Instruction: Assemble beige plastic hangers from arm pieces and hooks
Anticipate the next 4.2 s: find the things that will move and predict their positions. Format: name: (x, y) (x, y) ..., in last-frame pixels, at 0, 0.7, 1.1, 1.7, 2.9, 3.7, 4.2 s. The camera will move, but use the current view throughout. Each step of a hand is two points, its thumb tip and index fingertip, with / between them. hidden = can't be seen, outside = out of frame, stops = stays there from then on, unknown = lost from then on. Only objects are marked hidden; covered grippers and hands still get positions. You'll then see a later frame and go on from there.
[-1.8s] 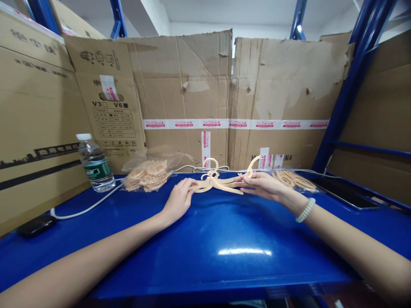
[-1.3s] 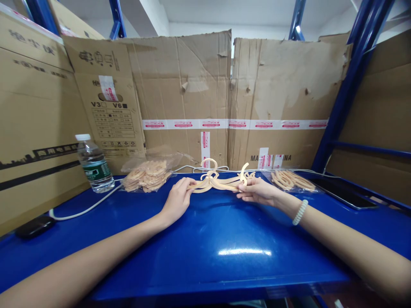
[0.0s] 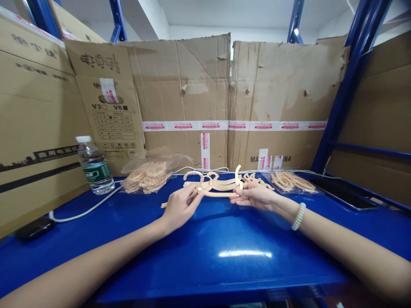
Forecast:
beige plastic hanger: (200, 191) (201, 192) (202, 194) (202, 194) (196, 187) (194, 190) (212, 210)
small beige hook piece: (238, 178) (237, 179) (239, 178) (237, 178) (242, 174) (247, 197) (265, 209)
left hand: (201, 193)/(198, 199) (203, 195)/(201, 198) (204, 196)/(198, 204) (204, 196)/(200, 202) (204, 190)/(199, 195) (198, 193)/(196, 196) (199, 214)/(198, 217)
right hand: (234, 191)/(234, 191) (234, 190)/(235, 192) (232, 191)/(235, 193) (232, 191)/(234, 193) (233, 186)/(234, 186) (258, 200)/(252, 197) (270, 216)/(269, 207)

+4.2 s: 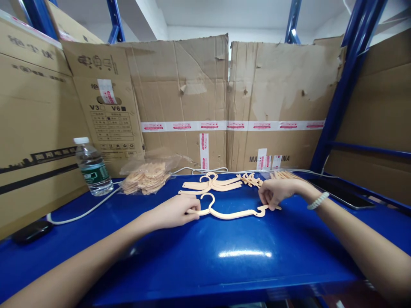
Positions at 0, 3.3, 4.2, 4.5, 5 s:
small beige hook piece: (264, 209) (255, 203) stops
beige plastic hanger: (211, 184) (208, 183) (209, 186) (209, 183) (206, 171)
left hand: (198, 215)/(196, 217) (196, 187)/(201, 185) (190, 196)/(193, 198) (188, 191)/(191, 192) (193, 183)/(194, 188)

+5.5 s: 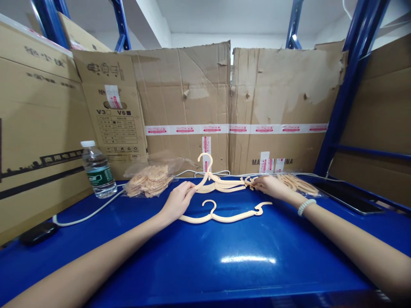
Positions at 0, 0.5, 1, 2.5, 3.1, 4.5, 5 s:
beige plastic hanger: (208, 175) (206, 172) (205, 171) (209, 184) (213, 187) stops
small beige hook piece: (251, 182) (254, 175) (253, 171) (254, 178) (254, 182) (255, 181) (255, 172)
left hand: (196, 188)/(197, 192) (195, 186)/(196, 190) (195, 185)/(197, 188) (193, 194)/(197, 197) stops
right hand: (257, 186)/(252, 187) (262, 172)/(259, 173) (260, 166)/(263, 165) (244, 188)/(247, 189) (245, 193)/(251, 192) (248, 197)/(255, 193) (249, 185)/(252, 183)

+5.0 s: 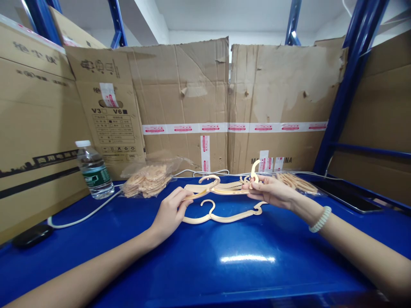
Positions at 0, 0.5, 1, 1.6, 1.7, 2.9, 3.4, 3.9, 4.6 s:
beige plastic hanger: (210, 188) (210, 188) (208, 183) (199, 201) (199, 201) (200, 206) (201, 209) (201, 210) (193, 193)
small beige hook piece: (254, 172) (253, 179) (256, 176) (254, 178) (254, 178) (244, 184) (247, 182) (244, 184) (253, 180)
left hand: (190, 198)/(195, 199) (191, 198)/(195, 198) (193, 199)/(194, 201) (203, 205)/(199, 211) (203, 205)/(198, 212) (205, 209)/(196, 218) (207, 211)/(194, 222) (208, 213)/(195, 222) (201, 197)/(194, 203)
right hand: (248, 186)/(251, 183) (246, 191)/(250, 191) (242, 188)/(244, 189) (239, 195)/(241, 195) (239, 195)/(242, 195) (241, 205)/(242, 203) (241, 198)/(242, 202) (237, 205)/(242, 203) (238, 195)/(236, 193)

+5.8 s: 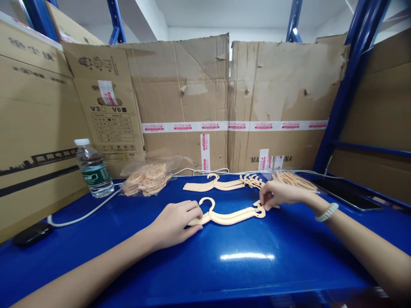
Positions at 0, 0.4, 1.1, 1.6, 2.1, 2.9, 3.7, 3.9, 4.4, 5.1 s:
beige plastic hanger: (215, 183) (215, 183) (215, 183) (215, 183) (215, 183) (213, 183) (214, 170) (217, 174) (213, 179) (212, 180)
small beige hook piece: hidden hidden hidden hidden hidden hidden hidden hidden (250, 179) (256, 168)
left hand: (200, 225)/(199, 222) (199, 227)/(199, 225) (198, 217)/(202, 220) (192, 218)/(194, 223) (193, 221)/(196, 217) (190, 196)/(197, 192) (193, 184)/(196, 183) (198, 186)/(203, 184) (194, 192)/(200, 193) (194, 193)/(200, 193)
right hand: (265, 210)/(264, 208) (262, 207)/(260, 205) (256, 218)/(252, 212) (259, 221)/(251, 211) (254, 217)/(251, 209) (237, 190)/(233, 190) (242, 183)/(241, 183) (243, 188)/(245, 189) (255, 184)/(247, 180) (255, 165)/(255, 167)

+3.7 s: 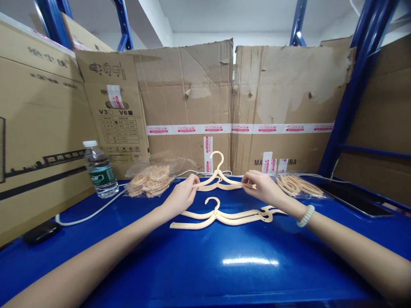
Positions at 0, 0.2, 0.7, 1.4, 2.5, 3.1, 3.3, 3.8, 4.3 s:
beige plastic hanger: (218, 173) (221, 177) (217, 182) (216, 183) (217, 183) (217, 183) (218, 183) (220, 185) (218, 182)
small beige hook piece: hidden hidden (253, 182) (260, 171) (263, 176) (262, 179) (260, 181) (260, 181) (262, 177)
left hand: (196, 186)/(200, 185) (202, 188)/(207, 187) (198, 194)/(204, 196) (197, 195)/(203, 196) (198, 195)/(203, 196) (196, 194)/(201, 195) (196, 193)/(201, 194) (195, 195)/(201, 194) (197, 196)/(204, 196)
right hand: (246, 186)/(245, 186) (247, 191)/(249, 192) (258, 187)/(251, 183) (259, 168)/(259, 170) (248, 188)/(252, 184) (250, 193)/(253, 192) (253, 197)/(257, 194) (256, 200)/(260, 195) (248, 193)/(254, 191)

